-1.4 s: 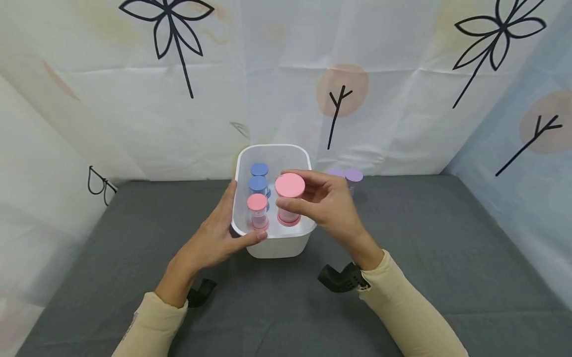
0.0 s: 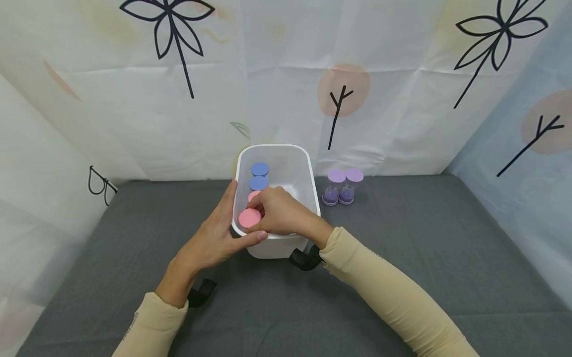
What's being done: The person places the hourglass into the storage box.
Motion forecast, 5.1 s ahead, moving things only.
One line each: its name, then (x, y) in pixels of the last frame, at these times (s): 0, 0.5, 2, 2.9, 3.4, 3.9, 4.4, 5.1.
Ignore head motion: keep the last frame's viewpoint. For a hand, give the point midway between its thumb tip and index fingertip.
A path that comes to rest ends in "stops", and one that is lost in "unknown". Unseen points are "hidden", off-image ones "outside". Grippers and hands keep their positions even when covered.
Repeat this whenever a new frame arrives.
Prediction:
purple hourglass: (351, 185) (351, 185) (351, 185) (351, 185) (349, 187) (361, 177) (362, 166) (287, 206)
right hand: (244, 227) (245, 228) (306, 190) (357, 170) (351, 176) (363, 166) (366, 151) (283, 199)

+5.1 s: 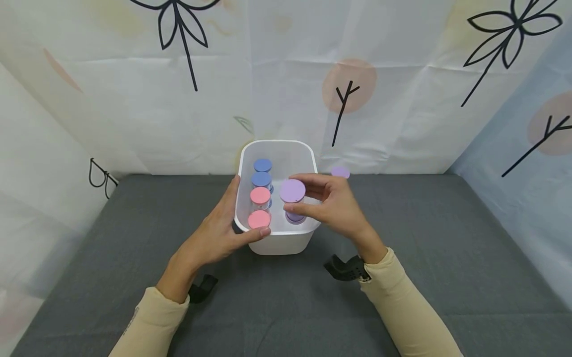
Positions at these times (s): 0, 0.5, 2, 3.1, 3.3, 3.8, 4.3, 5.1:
purple hourglass: (294, 202) (288, 214) (288, 222) stops
purple hourglass: (340, 175) (340, 175) (340, 175) (340, 175) (340, 175) (337, 184) (341, 178) (350, 154)
right hand: (288, 196) (281, 217) (279, 222) (341, 159) (346, 162) (337, 173) (342, 167) (360, 142)

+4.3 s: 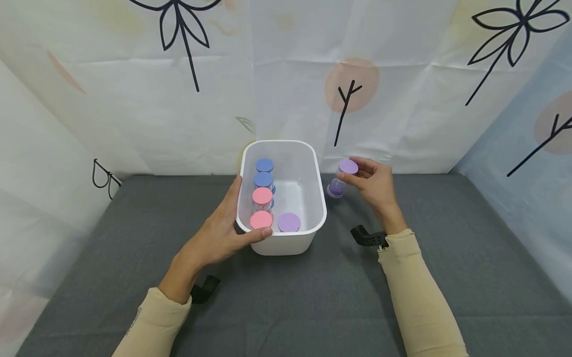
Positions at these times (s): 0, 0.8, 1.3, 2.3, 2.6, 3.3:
purple hourglass: (342, 178) (350, 156) (297, 184) (294, 197) (292, 199) (291, 202)
right hand: (345, 167) (362, 142) (302, 173) (286, 193) (284, 196) (285, 202)

